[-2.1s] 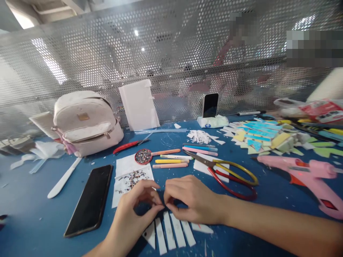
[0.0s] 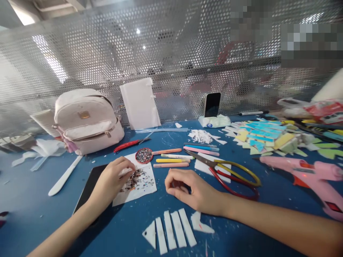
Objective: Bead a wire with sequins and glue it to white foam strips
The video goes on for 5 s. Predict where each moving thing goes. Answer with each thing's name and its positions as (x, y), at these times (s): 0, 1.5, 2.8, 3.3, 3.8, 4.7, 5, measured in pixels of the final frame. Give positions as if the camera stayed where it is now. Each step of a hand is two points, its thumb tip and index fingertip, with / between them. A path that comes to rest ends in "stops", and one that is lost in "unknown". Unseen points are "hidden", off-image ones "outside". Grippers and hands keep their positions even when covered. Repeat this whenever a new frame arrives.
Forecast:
thin beaded wire: (167, 190) (166, 191) (166, 198) (166, 200) (166, 200) (166, 204) (165, 209)
left hand: (131, 168)/(134, 171) (141, 181)/(142, 186) (156, 200)/(156, 185) (157, 200)/(157, 184) (156, 201)/(158, 187) (159, 199)/(159, 183) (163, 206)/(163, 187)
right hand: (169, 189)/(171, 194) (170, 191)/(170, 196) (173, 197)/(174, 199) (172, 198)/(173, 200) (173, 198)/(174, 200) (171, 202)/(170, 205) (169, 205)/(166, 207)

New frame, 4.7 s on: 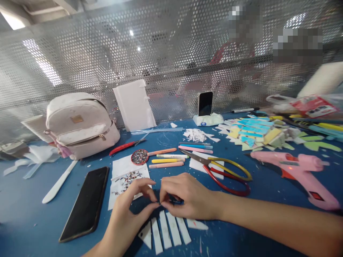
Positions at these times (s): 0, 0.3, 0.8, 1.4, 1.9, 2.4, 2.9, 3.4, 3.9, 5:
thin beaded wire: (160, 203) (160, 208) (162, 211) (163, 203) (163, 202) (163, 203) (163, 203) (162, 189) stops
left hand: (154, 199)/(153, 184) (157, 205)/(156, 187) (157, 210)/(161, 191) (131, 158)/(134, 160) (136, 157)/(138, 161) (136, 159)/(138, 162) (134, 156)/(136, 157) (152, 191)/(154, 185) stops
right hand: (165, 201)/(164, 205) (163, 204)/(160, 207) (172, 208)/(167, 210) (171, 203)/(167, 206) (170, 202)/(167, 205) (170, 204)/(167, 206) (171, 204)/(167, 207) (169, 190)/(168, 191) stops

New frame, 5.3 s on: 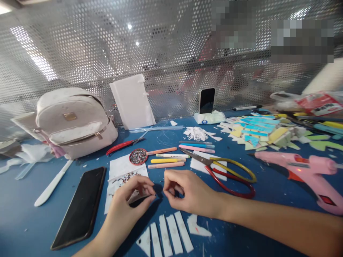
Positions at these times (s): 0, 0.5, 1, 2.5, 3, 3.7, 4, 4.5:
thin beaded wire: (161, 192) (162, 198) (160, 203) (165, 188) (164, 188) (164, 190) (162, 191) (162, 194)
left hand: (151, 196)/(152, 188) (154, 198)/(158, 194) (155, 199)/(155, 194) (132, 153)/(136, 155) (132, 152)/(136, 154) (153, 195)/(154, 196) (155, 196)/(154, 197) (156, 198)/(155, 194)
right hand: (170, 194)/(170, 194) (169, 198)/(169, 199) (167, 201)/(160, 204) (169, 190)/(169, 192) (169, 191)/(168, 191) (170, 191)/(171, 192) (169, 192)/(167, 193) (168, 193)/(167, 194)

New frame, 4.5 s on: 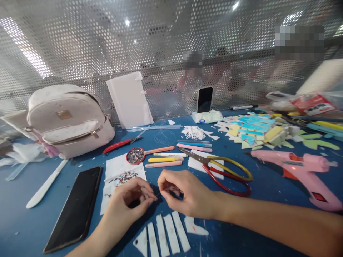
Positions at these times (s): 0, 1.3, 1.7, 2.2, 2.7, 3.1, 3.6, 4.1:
thin beaded wire: (160, 193) (159, 192) (159, 192) (159, 193) (159, 198) (158, 203) (158, 206) (160, 207)
left hand: (153, 198)/(152, 194) (153, 198)/(153, 195) (151, 198)/(152, 198) (152, 198)/(154, 198) (152, 200)/(154, 201) (154, 203)/(154, 205) (153, 202)/(151, 205) (152, 207)/(156, 213)
right hand: (166, 193)/(164, 194) (167, 192)/(164, 193) (167, 192)/(164, 193) (166, 193)/(164, 194) (166, 198)/(163, 199) (164, 202)/(161, 203) (164, 202)/(160, 206) (165, 202)/(160, 203)

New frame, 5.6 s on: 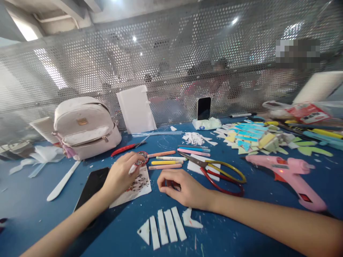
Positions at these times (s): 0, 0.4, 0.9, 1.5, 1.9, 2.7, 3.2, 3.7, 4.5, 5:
left hand: (138, 165)/(145, 163) (136, 155)/(139, 156) (136, 155)/(139, 155) (150, 185)/(152, 187) (152, 189)/(153, 189) (154, 190)/(155, 192) (154, 190)/(158, 193) (157, 193)/(157, 198) (153, 191)/(158, 189) (151, 192)/(156, 191)
right hand: (163, 189)/(162, 193) (162, 189)/(163, 193) (163, 190)/(163, 193) (167, 190)/(170, 190) (165, 192)/(167, 191) (166, 191)/(166, 190) (166, 193)/(166, 192) (165, 195)/(165, 195) (161, 198)/(162, 193) (162, 193)/(162, 192)

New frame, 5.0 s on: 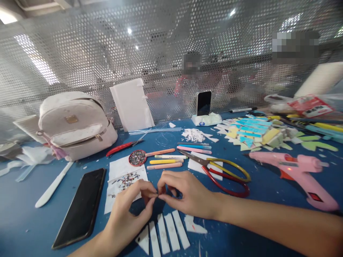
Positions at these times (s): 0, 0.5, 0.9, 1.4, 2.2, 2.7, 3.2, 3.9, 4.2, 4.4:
thin beaded wire: (158, 196) (158, 194) (154, 189) (164, 180) (158, 162) (170, 159) (164, 169) (163, 174) stops
left hand: (149, 196)/(155, 196) (148, 195)/(155, 195) (145, 188)/(149, 185) (146, 158)/(148, 147) (152, 147)/(143, 134) (165, 173)/(158, 161) (161, 168)/(156, 159) (165, 171)/(161, 157) (166, 172)/(161, 160) (166, 172)/(162, 161)
right hand: (162, 196)/(162, 195) (161, 196)/(161, 196) (161, 193)/(158, 191) (168, 161)/(158, 167) (170, 172)/(164, 169) (177, 143)/(177, 142) (169, 156)/(166, 159) (166, 172)/(164, 170) (165, 175)/(166, 174) (167, 172)/(168, 174)

